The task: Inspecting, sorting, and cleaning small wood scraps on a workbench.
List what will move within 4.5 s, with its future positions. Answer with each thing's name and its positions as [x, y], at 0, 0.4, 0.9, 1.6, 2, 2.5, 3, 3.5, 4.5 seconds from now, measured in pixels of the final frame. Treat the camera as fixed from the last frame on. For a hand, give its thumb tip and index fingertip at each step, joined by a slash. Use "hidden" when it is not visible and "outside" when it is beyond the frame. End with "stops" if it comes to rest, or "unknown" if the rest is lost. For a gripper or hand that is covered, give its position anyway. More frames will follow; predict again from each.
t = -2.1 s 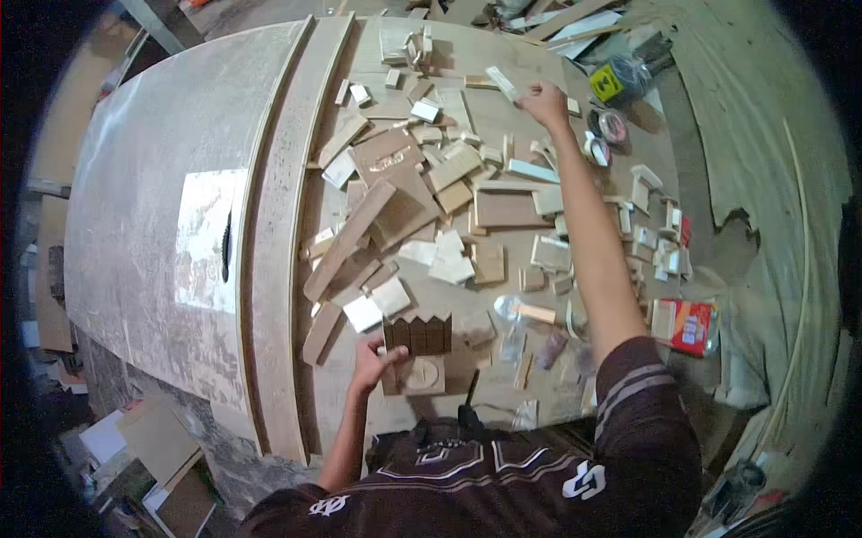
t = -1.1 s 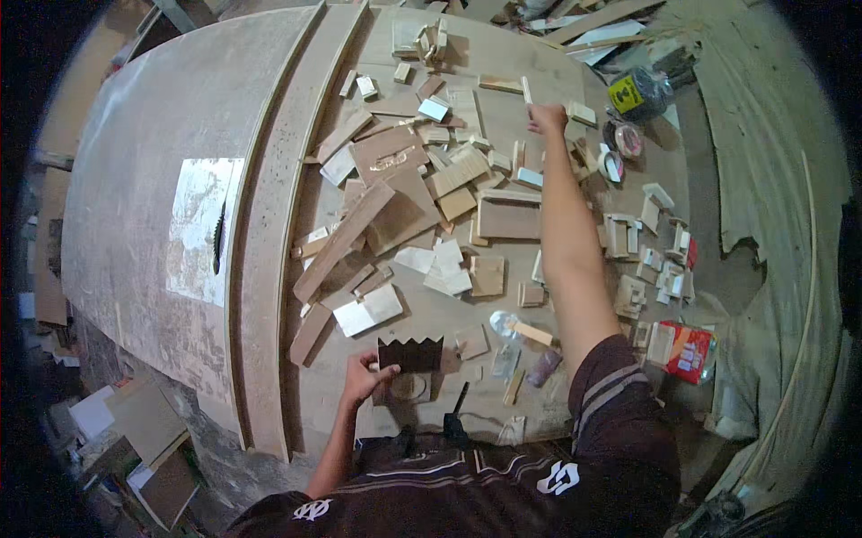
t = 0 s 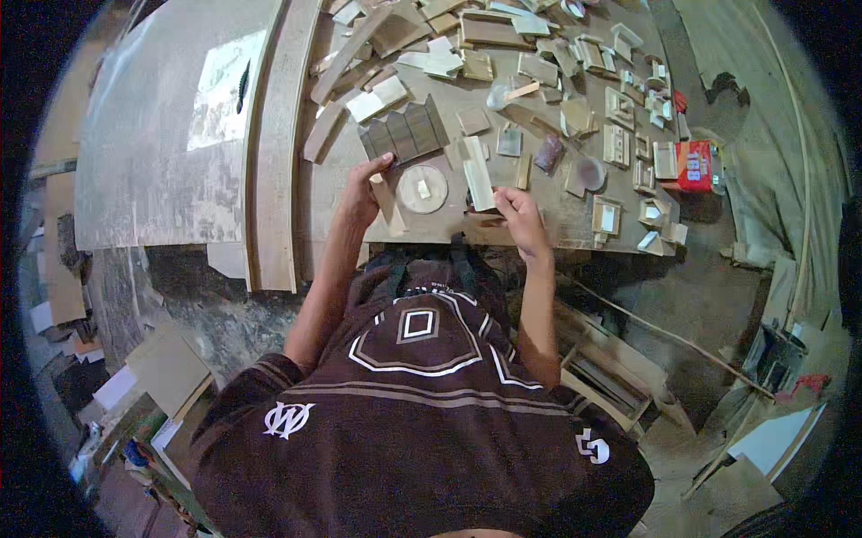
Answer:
wooden model with dark zigzag fence: [415, 165] [412, 169] [429, 154] [440, 118] [444, 112] [437, 111] [438, 114] stops
pale stepped wood strip: [478, 174] [468, 181] [489, 168] [509, 98] [513, 84] [505, 84] [504, 88] [523, 69] [513, 80]
left hand: [382, 156]/[392, 160] [383, 158]/[388, 167] [398, 145]/[408, 150] [408, 109]/[414, 113] [410, 105]/[416, 106] [405, 102]/[411, 109] [407, 108]/[421, 104] [390, 110]/[408, 97] [397, 111]/[416, 106]
right hand: [495, 192]/[480, 197] [486, 196]/[475, 198] [496, 178]/[492, 162] [501, 127]/[505, 127] [502, 120]/[507, 119] [499, 126]/[504, 126] [499, 110]/[493, 92] [490, 116]/[484, 93] [489, 108]/[484, 88]

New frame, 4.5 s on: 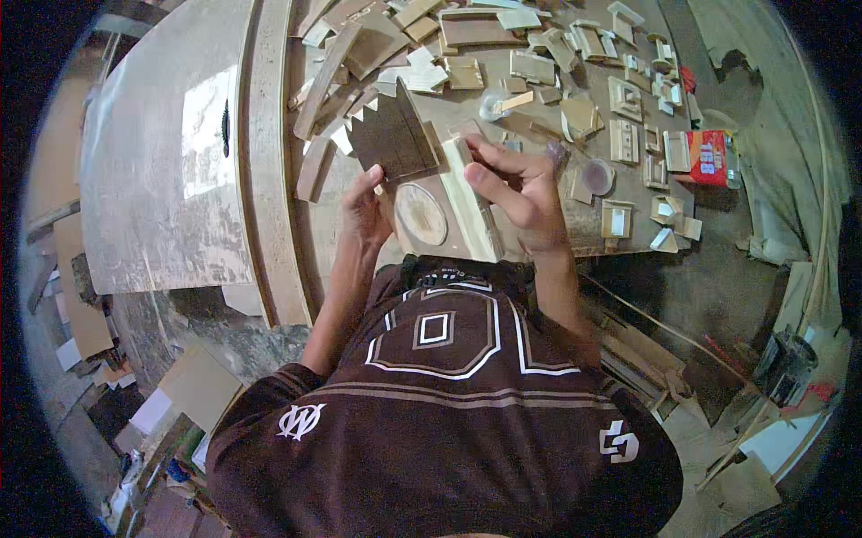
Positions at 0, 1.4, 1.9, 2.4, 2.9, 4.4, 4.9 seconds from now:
wooden model with dark zigzag fence: [414, 178] [415, 61] outside outside stops
pale stepped wood strip: [471, 202] [466, 69] outside outside outside stops
left hand: [374, 168]/[396, 150] [388, 54]/[396, 58] outside outside outside [377, 93]/[364, 78] [381, 220]/[358, 195]
right hand: [467, 173]/[461, 141] [491, 75]/[498, 67] outside [599, 44]/[580, 49] [618, 67]/[591, 72] [643, 65]/[633, 86] [510, 137]/[507, 150]

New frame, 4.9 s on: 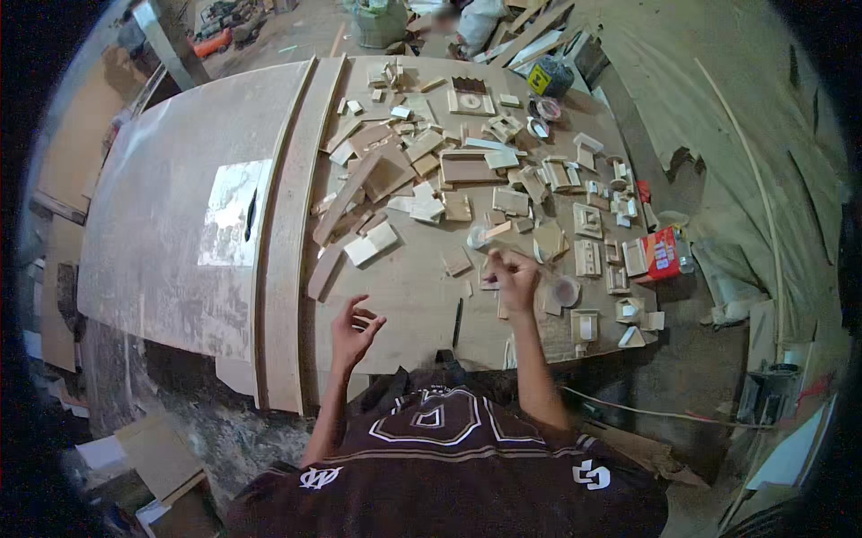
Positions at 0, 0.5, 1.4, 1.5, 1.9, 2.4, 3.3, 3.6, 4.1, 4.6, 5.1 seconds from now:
black pen: [458, 321] [457, 323] [458, 315] [458, 314] [462, 321] [456, 317] [423, 276] [422, 268] stops
thin rectangular plywood board: [388, 172] [388, 172] [388, 172] [388, 172] [388, 172] [388, 172] [388, 172] [388, 172] [388, 172] [397, 180] [428, 247]
left hand: [384, 320]/[367, 298] [406, 352]/[399, 336] [665, 422]/[646, 396] [663, 425]/[643, 402] [579, 517]/[563, 492] [460, 386]/[466, 351] [421, 285]/[420, 278] [393, 271]/[386, 261] [408, 315]/[395, 294] [414, 314]/[401, 295] [389, 263]/[404, 257]
right hand: [492, 256]/[490, 267] [465, 303]/[460, 316] [453, 310]/[453, 318] [453, 309]/[453, 318] [445, 309]/[446, 322] [458, 314]/[460, 323] [437, 286]/[435, 280] [405, 224]/[408, 214] [378, 178]/[368, 148] [403, 174]/[411, 162] [437, 280]/[446, 261]

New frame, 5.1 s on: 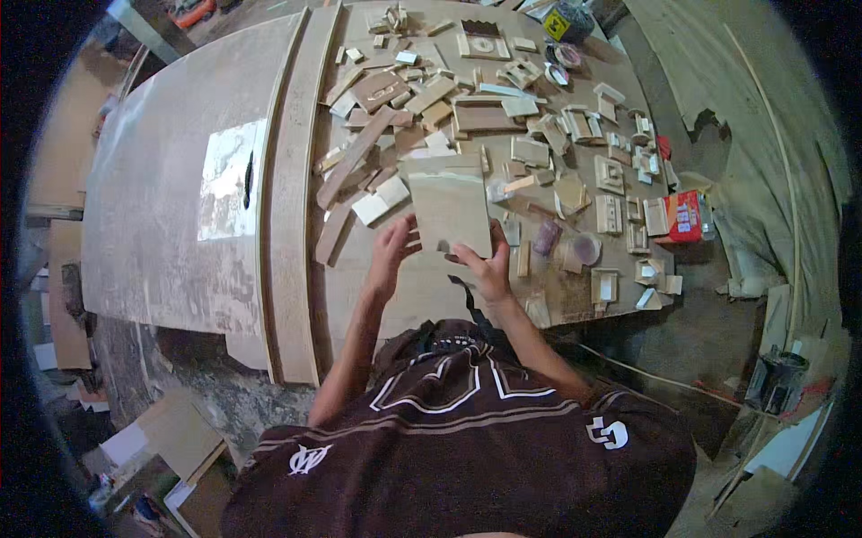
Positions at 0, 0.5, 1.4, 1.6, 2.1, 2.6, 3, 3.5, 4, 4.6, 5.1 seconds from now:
thin rectangular plywood board: [448, 204] [487, 277] [443, 297] [452, 292] [439, 282] [436, 286] stops
folded purple sandpaper: [545, 238] [545, 238] [545, 238] [545, 238] [545, 238] [547, 264] [462, 300] [441, 316] [430, 324] [456, 298] [482, 289]
left hand: [406, 223]/[420, 215] [447, 281]/[445, 270] [427, 303]/[417, 291] [413, 296]/[422, 295] [412, 282]/[414, 285] [415, 295]/[409, 297] [422, 281]/[427, 261] [424, 284]/[444, 268] [429, 289]/[445, 269] [426, 284]/[445, 268] [423, 284]/[442, 266]
right hand: [459, 241]/[469, 219] [515, 291]/[510, 281] [475, 308]/[477, 301] [476, 302]/[478, 296] [533, 248]/[545, 241] [540, 260]/[548, 262] [478, 303]/[467, 291] [449, 317]/[443, 306] [444, 315]/[437, 308] [454, 306]/[444, 297] [482, 295]/[482, 287]

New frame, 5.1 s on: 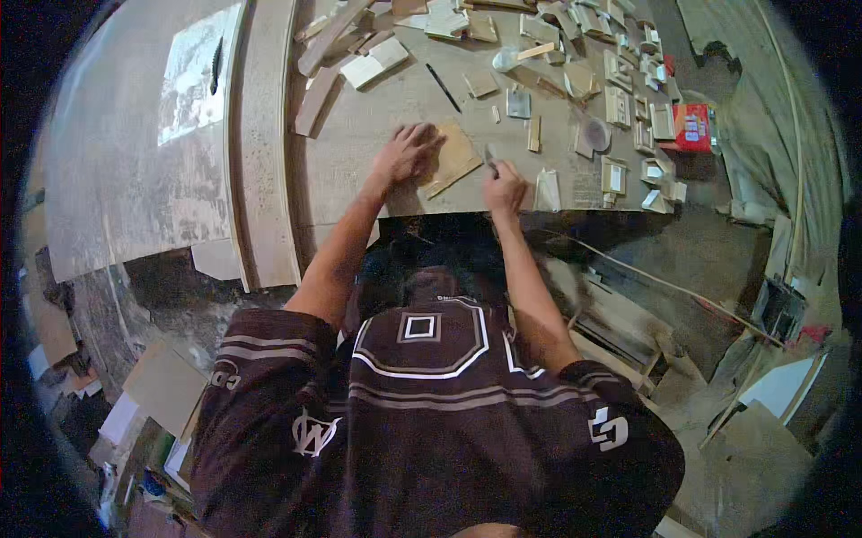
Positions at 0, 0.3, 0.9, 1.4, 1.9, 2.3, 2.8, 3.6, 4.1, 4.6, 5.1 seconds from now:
folded purple sandpaper: [490, 163] [485, 153] [477, 170] [450, 194] [440, 214] [459, 183] [498, 153] stops
right hand: [490, 169]/[490, 161] [490, 168]/[488, 148] [468, 190]/[456, 174] [458, 205]/[439, 193] [452, 212]/[436, 201] [466, 194]/[455, 177] [476, 171]/[484, 152] [443, 195]/[448, 191] [446, 200]/[449, 195] [530, 171]/[531, 173] [447, 201]/[443, 196]

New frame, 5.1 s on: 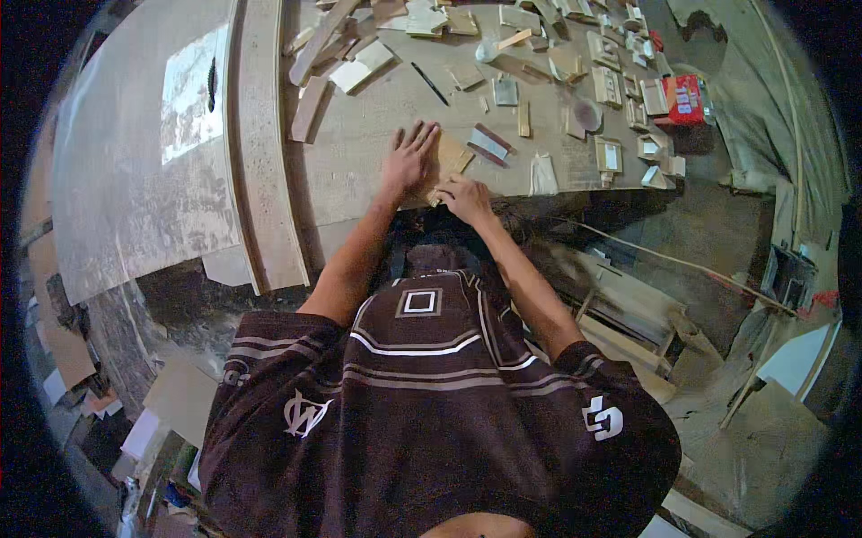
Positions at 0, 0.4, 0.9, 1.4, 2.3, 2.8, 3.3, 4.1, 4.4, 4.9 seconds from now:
right hand: [443, 193]/[438, 189] [442, 189]/[442, 187] [440, 196]/[440, 192] [525, 133]/[528, 135] [437, 193]/[443, 192] [434, 195]/[440, 192] [429, 196]/[439, 195] [455, 179]/[458, 175] [437, 199]/[438, 196] [440, 199]/[444, 196]

